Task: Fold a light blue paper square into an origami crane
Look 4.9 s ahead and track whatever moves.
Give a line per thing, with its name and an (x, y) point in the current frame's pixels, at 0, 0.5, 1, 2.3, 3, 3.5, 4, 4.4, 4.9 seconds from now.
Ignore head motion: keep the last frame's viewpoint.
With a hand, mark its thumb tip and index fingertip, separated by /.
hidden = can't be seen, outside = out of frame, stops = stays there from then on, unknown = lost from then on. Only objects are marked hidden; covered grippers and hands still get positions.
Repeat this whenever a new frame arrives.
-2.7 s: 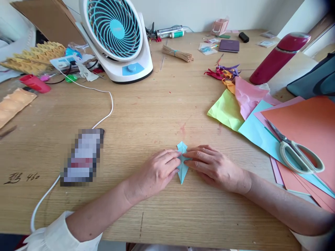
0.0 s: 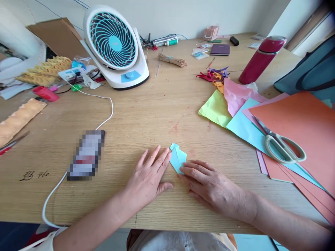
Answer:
light blue folded origami paper: (178, 158) (179, 162) (179, 160) (179, 161) (181, 170) (180, 177) (179, 164) (188, 157) (190, 142)
left hand: (173, 181)/(172, 155) (180, 137)/(181, 120) (185, 132)/(185, 116) (184, 132)/(188, 117) (196, 144)/(195, 125) (202, 153)/(208, 135) (181, 132)/(188, 122) (192, 140)/(191, 125) (196, 143)/(185, 146)
right hand: (190, 191)/(179, 180) (189, 192)/(179, 180) (190, 191)/(179, 179) (183, 207)/(180, 187) (182, 211)/(179, 189) (209, 143)/(201, 146) (183, 164)/(188, 157) (190, 153)/(197, 156) (191, 150)/(194, 153)

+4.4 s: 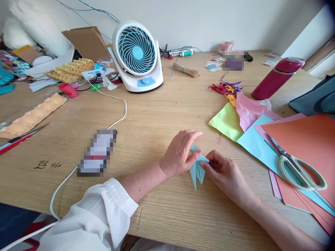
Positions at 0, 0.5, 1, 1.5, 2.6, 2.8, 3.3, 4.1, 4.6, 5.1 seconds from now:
light blue folded origami paper: (197, 167) (200, 153) (201, 160) (198, 153) (199, 143) (197, 141) (201, 140) (200, 149) (206, 164) (205, 149)
left hand: (203, 151)/(204, 136) (207, 155)/(195, 156) (210, 156)/(194, 157) (203, 144)/(192, 152) (206, 148)/(194, 154) (206, 148)/(196, 154) (212, 155)/(201, 159) (203, 148)/(192, 156) (210, 155)/(202, 175) (203, 149)/(198, 152)
right hand: (199, 163)/(206, 168) (200, 160)/(203, 164) (193, 164)/(206, 173) (192, 166)/(194, 176) (198, 163)/(193, 180) (196, 166)/(191, 178) (198, 161)/(194, 173) (209, 152)/(202, 155) (211, 158)/(209, 162) (209, 151)/(208, 153)

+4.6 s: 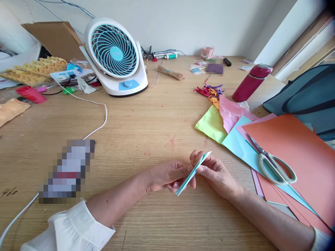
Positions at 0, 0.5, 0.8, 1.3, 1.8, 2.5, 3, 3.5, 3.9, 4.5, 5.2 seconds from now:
light blue folded origami paper: (193, 173) (192, 155) (191, 159) (183, 156) (184, 160) (190, 148) (192, 145) (188, 152) (185, 156) (187, 163) (183, 158)
left hand: (196, 165)/(190, 185) (190, 157)/(186, 160) (194, 164)/(191, 166) (185, 163)/(184, 163) (182, 165)/(181, 167) (188, 162)/(185, 169) (195, 163)/(188, 173) (187, 154)/(181, 160) (185, 151)/(178, 158) (189, 160)/(182, 164) (183, 156)/(183, 151)
right hand: (198, 167)/(196, 170) (195, 158)/(195, 159) (194, 158)/(198, 162) (186, 159)/(190, 166) (186, 166)/(192, 171) (192, 153)/(195, 161) (188, 156)/(192, 162) (184, 165)/(192, 171) (189, 157)/(191, 162) (190, 155)/(193, 159) (193, 152)/(190, 152)

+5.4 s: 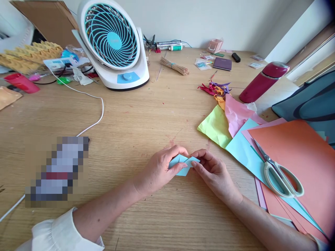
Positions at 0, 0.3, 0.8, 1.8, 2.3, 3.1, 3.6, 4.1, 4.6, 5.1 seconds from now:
light blue folded origami paper: (184, 165) (184, 166) (181, 174) (181, 171) stops
left hand: (183, 164)/(186, 158) (180, 161)/(187, 159) (179, 165)/(182, 170) (177, 174)/(176, 180) (174, 183)/(179, 178) (175, 185)/(184, 174) (178, 202)/(184, 172) (181, 203)/(186, 171) (181, 204)/(186, 171) (179, 201)/(186, 171)
right hand: (192, 162)/(192, 160) (191, 163)/(193, 163) (191, 170)/(186, 171) (195, 177)/(186, 177) (202, 186)/(190, 182) (193, 189)/(187, 179) (191, 193)/(186, 175) (195, 189)/(191, 169) (193, 192)/(188, 171) (198, 189)/(196, 172)

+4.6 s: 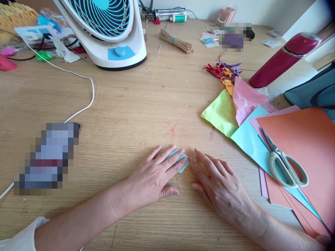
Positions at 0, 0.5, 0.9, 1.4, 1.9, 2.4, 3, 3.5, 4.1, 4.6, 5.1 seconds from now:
light blue folded origami paper: (181, 161) (182, 160) (182, 166) (182, 168) (184, 170) (188, 173) (189, 172) (191, 170) stops
left hand: (181, 193)/(187, 161) (179, 190)/(187, 161) (179, 203)/(192, 168) (180, 210)/(191, 168) (181, 180)/(186, 174) (187, 170)/(185, 175) (185, 169)/(182, 175) (188, 168)/(184, 171) (189, 167)/(184, 172) (187, 166)/(184, 171) (188, 168)/(187, 170)
right hand: (194, 181)/(189, 160) (200, 178)/(197, 162) (200, 175)/(193, 168) (199, 176)/(193, 173) (199, 175)/(194, 175) (199, 173)/(194, 175) (196, 170)/(197, 173) (197, 168)/(197, 171) (207, 181)/(194, 174) stops

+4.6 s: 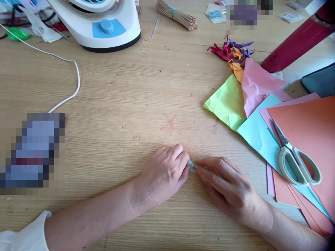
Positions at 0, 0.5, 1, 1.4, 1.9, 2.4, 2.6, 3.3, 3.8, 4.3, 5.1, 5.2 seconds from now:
light blue folded origami paper: (192, 166) (191, 167) (190, 167) (188, 169) (188, 171) (183, 166) (183, 165) (181, 161) (191, 170) (193, 169) (196, 167) (195, 167)
left hand: (187, 163)/(183, 168) (187, 165)/(186, 168) (191, 164)/(188, 165) (188, 164)/(187, 166) (189, 165)/(186, 167) (177, 171)/(186, 172) (177, 178)/(184, 173) (178, 177)/(191, 168) (186, 168)/(186, 168) (188, 166)/(187, 172) (191, 163)/(188, 166) (191, 162)/(189, 163)
right hand: (206, 179)/(192, 170) (205, 179)/(192, 171) (205, 179)/(193, 173) (207, 182)/(195, 173) (205, 183)/(195, 172) (207, 182)/(195, 173) (207, 181)/(195, 172) (203, 181)/(195, 170) (208, 170)/(196, 164) (204, 169)/(197, 169) (203, 166)/(196, 166) (203, 167)/(198, 165)

